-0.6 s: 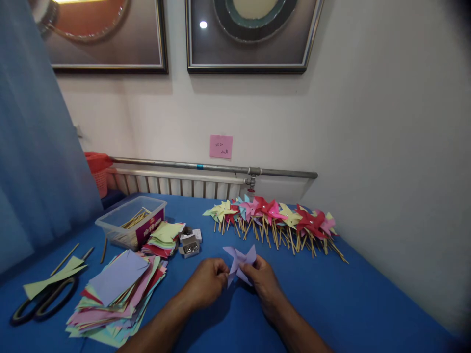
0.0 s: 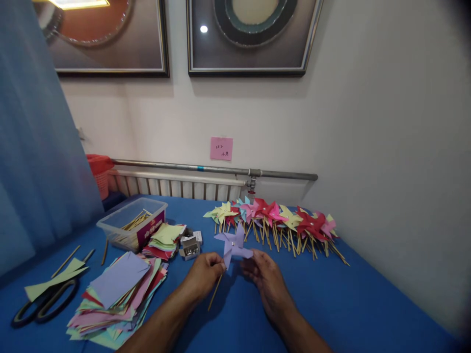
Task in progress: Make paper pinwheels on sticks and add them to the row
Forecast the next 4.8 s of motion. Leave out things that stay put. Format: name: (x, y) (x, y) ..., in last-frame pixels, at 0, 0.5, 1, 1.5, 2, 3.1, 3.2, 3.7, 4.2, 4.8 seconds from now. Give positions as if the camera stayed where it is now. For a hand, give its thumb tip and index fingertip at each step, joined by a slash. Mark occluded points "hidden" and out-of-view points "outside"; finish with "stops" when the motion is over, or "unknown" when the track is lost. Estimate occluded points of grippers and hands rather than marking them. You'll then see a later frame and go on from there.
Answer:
lavender paper pinwheel on a stick: (233, 246) (236, 243) (232, 243) (234, 242) (241, 237) (241, 241) stops
left hand: (227, 266)/(223, 271) (235, 263)/(230, 269) (214, 248)/(218, 253) (229, 262)/(227, 266) (235, 280)/(234, 277) (233, 278)/(231, 280) (234, 278)/(230, 280) (236, 277)/(231, 281) (235, 277)/(233, 280) (235, 281)/(234, 283)
right hand: (251, 250)/(247, 253) (226, 274)/(229, 286) (228, 275)/(233, 288) (230, 273)/(234, 285) (232, 268)/(234, 280) (269, 240)/(266, 239) (268, 240)/(265, 240) (260, 244)/(262, 254) (239, 258)/(243, 266) (235, 260)/(239, 269)

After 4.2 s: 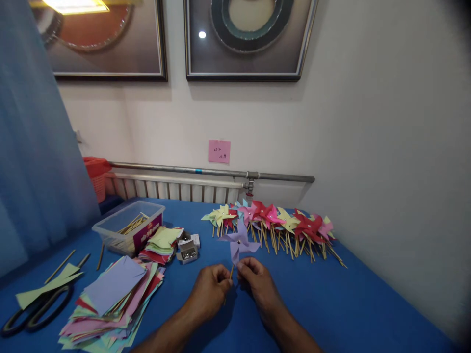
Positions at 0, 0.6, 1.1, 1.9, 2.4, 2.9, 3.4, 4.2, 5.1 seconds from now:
right hand: (236, 261)/(240, 269) (232, 264)/(236, 273) (260, 245)/(256, 247) (233, 262)/(237, 271) (232, 261)/(236, 269) (257, 247)/(258, 257) (234, 261)/(239, 271) (231, 263)/(236, 271) (239, 258)/(241, 265)

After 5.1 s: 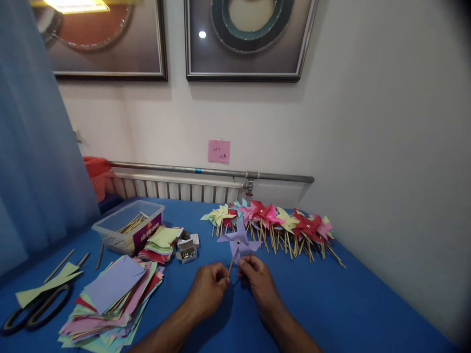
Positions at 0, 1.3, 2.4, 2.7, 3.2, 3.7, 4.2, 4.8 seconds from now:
lavender paper pinwheel on a stick: (239, 243) (221, 232) (232, 223) (279, 212) (282, 216) stops
left hand: (226, 279)/(227, 283) (228, 267)/(222, 272) (229, 264)/(224, 268) (233, 272)/(227, 276) (234, 279)/(228, 282) (234, 278)/(227, 282) (234, 277)/(227, 283) (226, 275)/(226, 283)
right hand: (238, 257)/(240, 264) (227, 275)/(229, 283) (240, 270)/(239, 276) (281, 248)/(278, 255) (287, 250)/(284, 257) (288, 251)/(285, 257) (286, 250)/(285, 257) (263, 251)/(265, 263)

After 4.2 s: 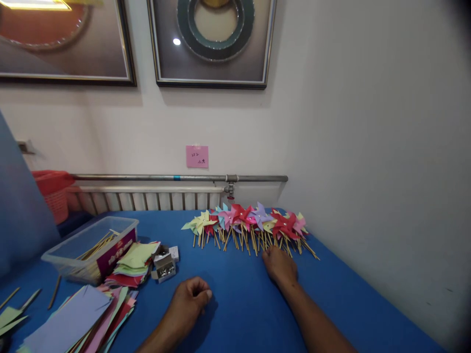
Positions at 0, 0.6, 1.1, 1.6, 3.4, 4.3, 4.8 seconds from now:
left hand: (214, 289)/(207, 296) (206, 287)/(206, 297) (200, 279)/(201, 288) (199, 279)/(201, 286) (80, 328)/(84, 325) (80, 334)/(85, 322) (78, 337)/(80, 344)
right hand: (266, 251)/(265, 257) (242, 255)/(245, 267) (190, 325)/(193, 338) (200, 307)/(205, 321) (201, 308)/(206, 317) (204, 306)/(211, 321) (203, 305)/(212, 321)

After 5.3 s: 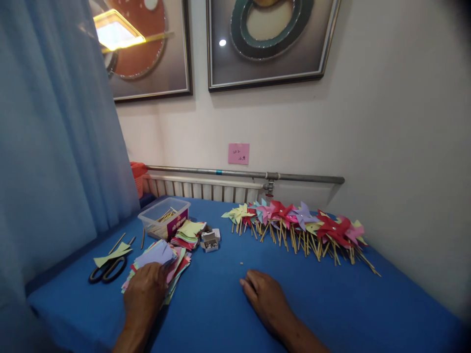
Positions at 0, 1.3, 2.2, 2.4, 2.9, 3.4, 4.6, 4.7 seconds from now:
lavender paper square: (155, 257) (153, 256) (239, 260) (254, 256) (252, 264) (251, 264) (253, 272) (253, 272)
left hand: (162, 267)/(162, 274) (154, 266)/(155, 263) (236, 245)/(232, 251) (252, 243)/(246, 250) (253, 252)/(255, 255) (251, 249)/(252, 250) (254, 253)/(250, 257) (253, 252)/(249, 257)
right hand: (243, 278)/(251, 291) (243, 278)/(251, 292) (262, 252)/(251, 262) (264, 252)/(253, 254) (259, 255)/(252, 257) (259, 255)/(254, 259) (260, 254)/(257, 262) (260, 254)/(258, 264)

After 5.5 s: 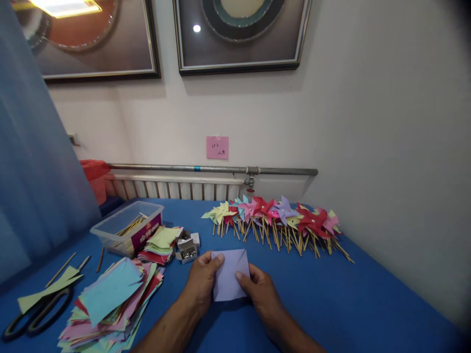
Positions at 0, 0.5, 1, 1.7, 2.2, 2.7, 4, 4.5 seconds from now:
lavender paper square: (230, 275) (235, 274) (235, 276) (234, 278) (236, 279) (237, 280) (242, 277) (244, 275)
left hand: (229, 254)/(227, 259) (236, 263)/(236, 262) (238, 267)/(237, 264) (232, 260)/(228, 262) (228, 256)/(223, 259) (224, 260)/(225, 263) (231, 269)/(237, 272) (232, 272)/(239, 272)
right hand: (236, 270)/(230, 267) (242, 262)/(236, 264) (239, 265)/(233, 267) stops

